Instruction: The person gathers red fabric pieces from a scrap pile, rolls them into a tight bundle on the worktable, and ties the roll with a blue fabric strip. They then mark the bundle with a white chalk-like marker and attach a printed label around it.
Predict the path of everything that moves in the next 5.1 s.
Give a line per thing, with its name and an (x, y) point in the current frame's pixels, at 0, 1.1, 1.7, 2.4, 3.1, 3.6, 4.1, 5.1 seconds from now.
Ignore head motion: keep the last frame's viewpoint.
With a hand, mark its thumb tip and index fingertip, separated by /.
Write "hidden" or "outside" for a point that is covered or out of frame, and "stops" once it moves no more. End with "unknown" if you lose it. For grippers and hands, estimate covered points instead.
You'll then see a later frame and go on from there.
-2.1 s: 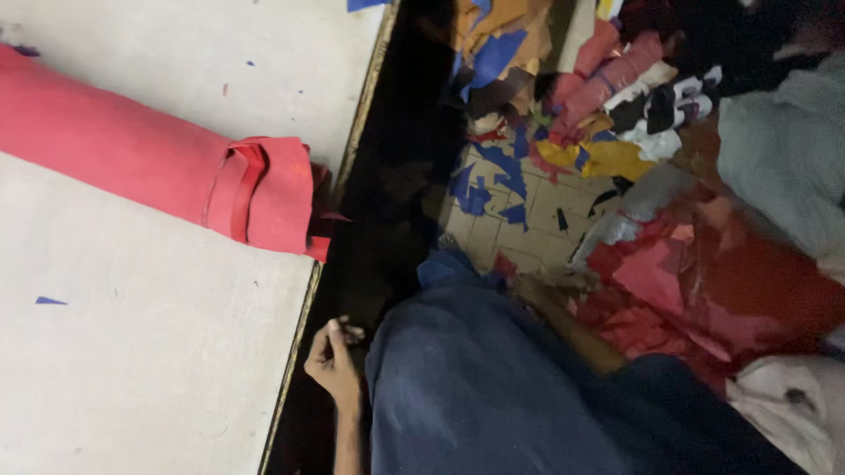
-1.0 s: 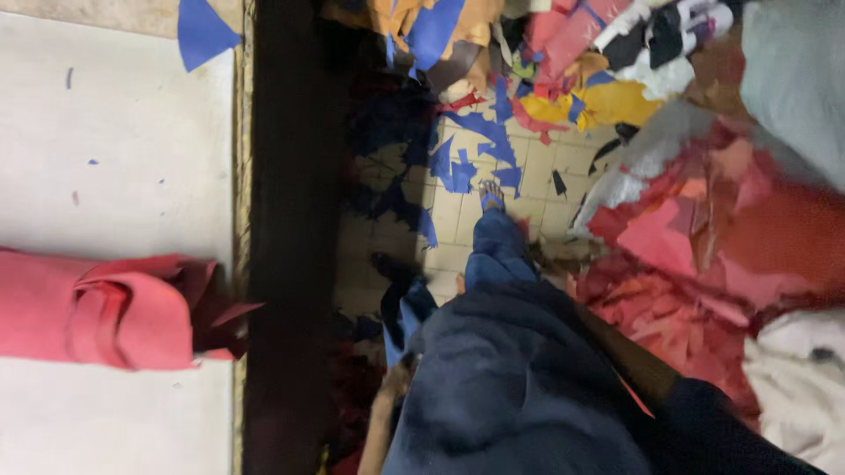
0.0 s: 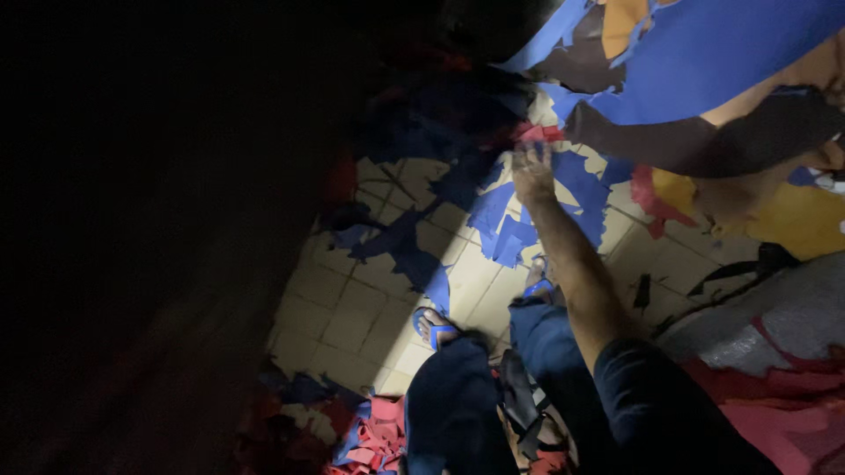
long jagged blue fabric scrap: (584, 187) outside outside outside hidden hidden hidden hidden

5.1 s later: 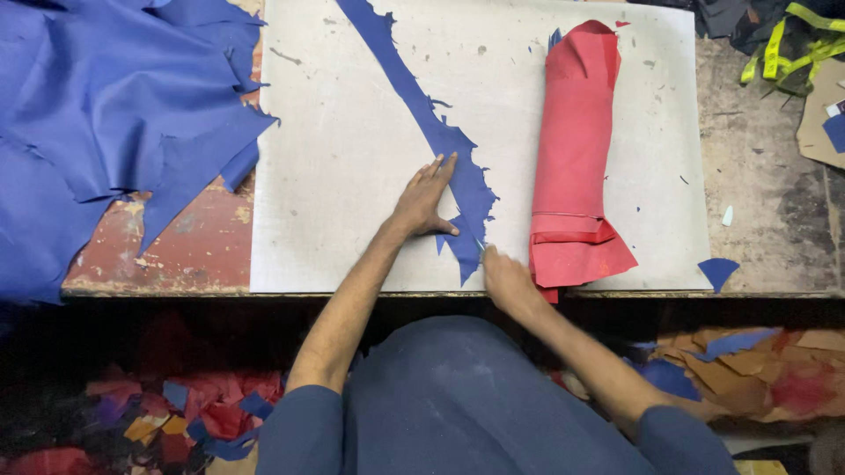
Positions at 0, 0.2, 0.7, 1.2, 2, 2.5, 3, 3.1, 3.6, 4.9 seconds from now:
long jagged blue fabric scrap: (422, 111) (426, 113) (418, 105) (428, 121) (409, 89) (411, 95) (413, 94) (414, 100) stops
thin blue fabric strip: hidden hidden hidden hidden hidden hidden (399, 101) (401, 109) (345, 69) (552, 157)
teal cutting knife: (481, 247) (500, 284) (466, 167) (396, 51) (375, 19) (420, 109) (469, 197) (484, 227) (487, 265) (449, 189)
left hand: (456, 240)/(452, 154) (456, 234)/(450, 194) (406, 214)/(407, 203) (350, 2)/outside outside outside outside outside outside (513, 124)/(503, 145)
right hand: (492, 263)/(494, 258) (506, 297)/(512, 295) (469, 178)/(480, 180) (391, 55)/(405, 60) (380, 34)/(383, 31) (432, 114)/(434, 105) (480, 205)/(480, 196) (496, 237)/(495, 226) (489, 273)/(502, 274) (593, 144)/(591, 155)

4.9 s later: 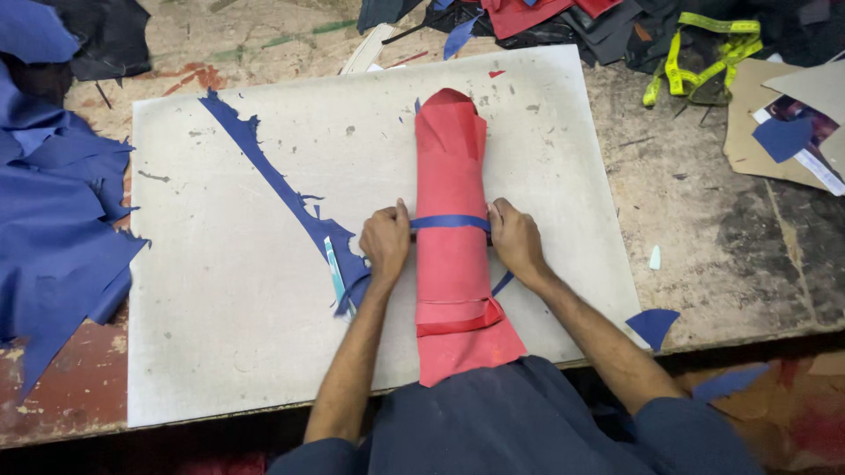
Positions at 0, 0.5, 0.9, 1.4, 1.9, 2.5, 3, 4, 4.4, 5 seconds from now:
red fabric roll: (452, 231) (475, 231) (591, 297) (534, 294) (530, 310) (531, 318) (530, 312) (551, 309) (614, 251) (547, 334)
thin blue fabric strip: (452, 222) (473, 220) (509, 295) (565, 271) (542, 309) (548, 306) (542, 301) (560, 302) (597, 262) (528, 317)
left hand: (400, 197)/(400, 215) (439, 199)/(439, 220) (543, 236)/(537, 234) (553, 307)/(553, 279) (535, 325)/(532, 296) (564, 348)/(539, 361) (533, 278)/(535, 306) (552, 240)/(545, 241) (625, 323)/(621, 317) (515, 327)/(520, 314)
right hand: (491, 202)/(496, 212) (506, 218)/(508, 203) (535, 234)/(514, 216) (574, 271)/(591, 274) (521, 357)/(522, 346) (547, 355)/(540, 351) (549, 314)/(530, 331) (579, 334)/(574, 341) (618, 269)/(596, 264) (537, 315)/(530, 327)

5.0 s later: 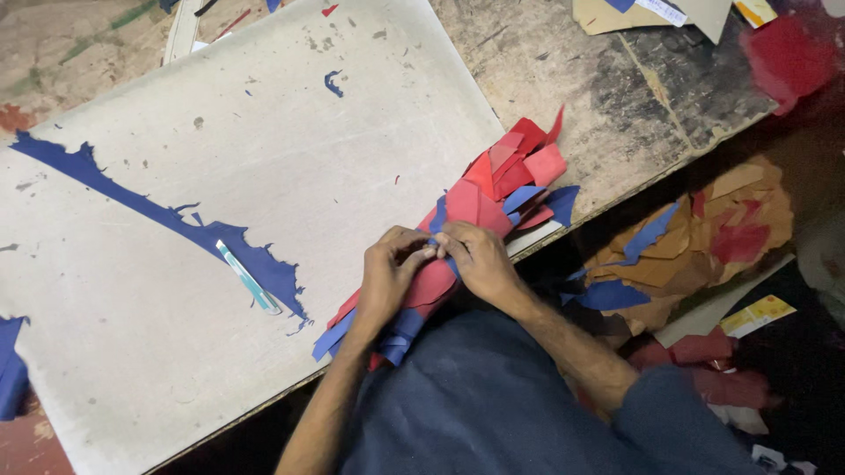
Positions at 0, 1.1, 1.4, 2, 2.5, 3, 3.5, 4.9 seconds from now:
red fabric roll: (442, 244) (449, 244) (449, 240) (396, 166) (393, 166) (398, 154) stops
thin blue fabric strip: (437, 237) (449, 255) (440, 247) (392, 169) (390, 171) (386, 164) stops
white chalk piece: (541, 140) (541, 140) (541, 140) (541, 140) (538, 128) (367, 220) (342, 211) (383, 153)
left hand: (428, 251)/(429, 238) (436, 295)/(419, 272) (438, 282)/(414, 216) (390, 238)/(362, 169) (377, 247)/(317, 187) (317, 218)/(313, 192) (314, 213)/(310, 189) (310, 212)/(310, 187)
right hand: (443, 232)/(444, 246) (486, 226)/(495, 214) (503, 255)/(502, 239) (546, 149)/(558, 131) (536, 136)/(544, 130) (381, 219)/(375, 206) (351, 208)/(347, 196) (385, 155)/(384, 146)

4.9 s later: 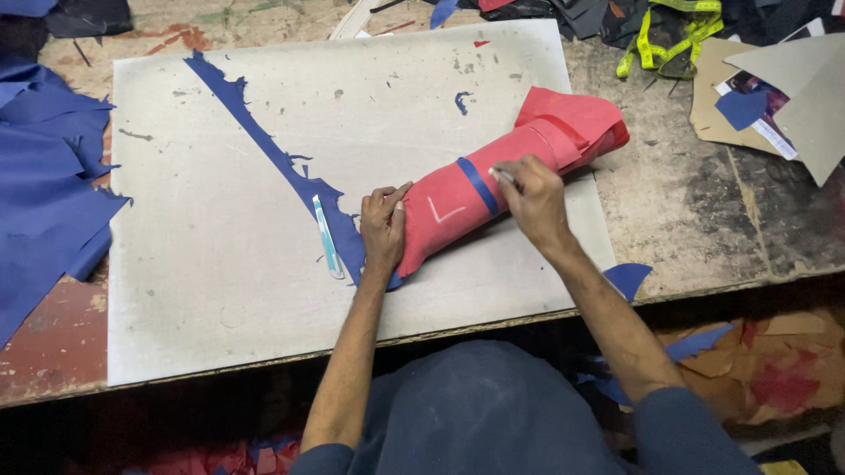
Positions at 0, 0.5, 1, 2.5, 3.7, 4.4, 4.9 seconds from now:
red fabric roll: (488, 181) (479, 186) (478, 186) (454, 383) outside outside hidden
thin blue fabric strip: (478, 185) (473, 187) (474, 188) (502, 431) outside hidden hidden
white chalk piece: (500, 174) (491, 168) (524, 165) (616, 227) stops
left hand: (400, 204)/(409, 183) (398, 203)/(407, 185) (398, 203)/(407, 185) (424, 426)/(457, 404) (440, 447)/(451, 424) (366, 408)/(380, 396) (275, 345)/(285, 330)
right hand: (491, 178)/(493, 171) (491, 174)/(493, 170) (523, 171)/(525, 162) outside/(512, 470) outside (540, 425)/(552, 415) (361, 267)/(372, 250)

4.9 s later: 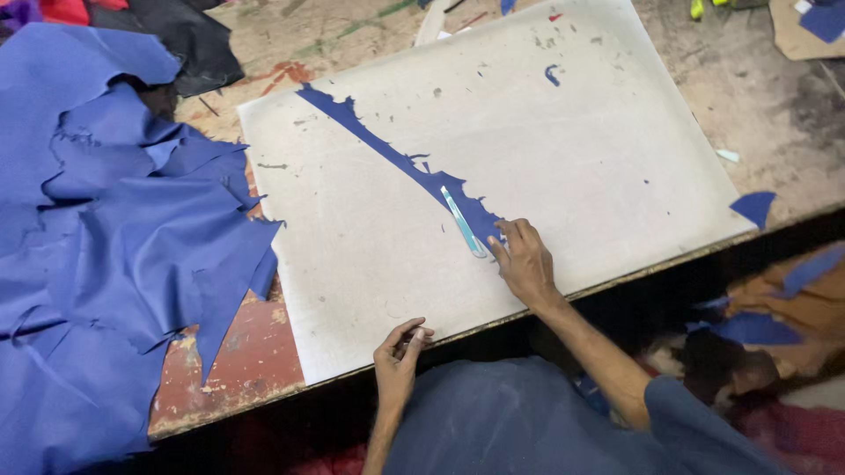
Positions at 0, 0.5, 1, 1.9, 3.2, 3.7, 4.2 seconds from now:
long jagged blue fabric scrap: (401, 161) (402, 164) (401, 166) (409, 172) (526, 202) (464, 196) (537, 208)
teal cutting knife: (462, 222) (460, 186) (427, 175) (515, 263) (629, 174) (452, 188) (426, 189)
left hand: (423, 330)/(425, 317) (422, 184)/(429, 152) (427, 193)/(446, 169) (432, 182)/(447, 169) (552, 238)/(544, 198) (413, 200)/(408, 201) (424, 195)/(425, 178)
right hand: (488, 244)/(495, 225) (467, 195)/(468, 189) (436, 179)/(440, 179) (534, 279)/(537, 278) (639, 182)/(640, 188) (455, 195)/(461, 187) (438, 190)/(444, 186)

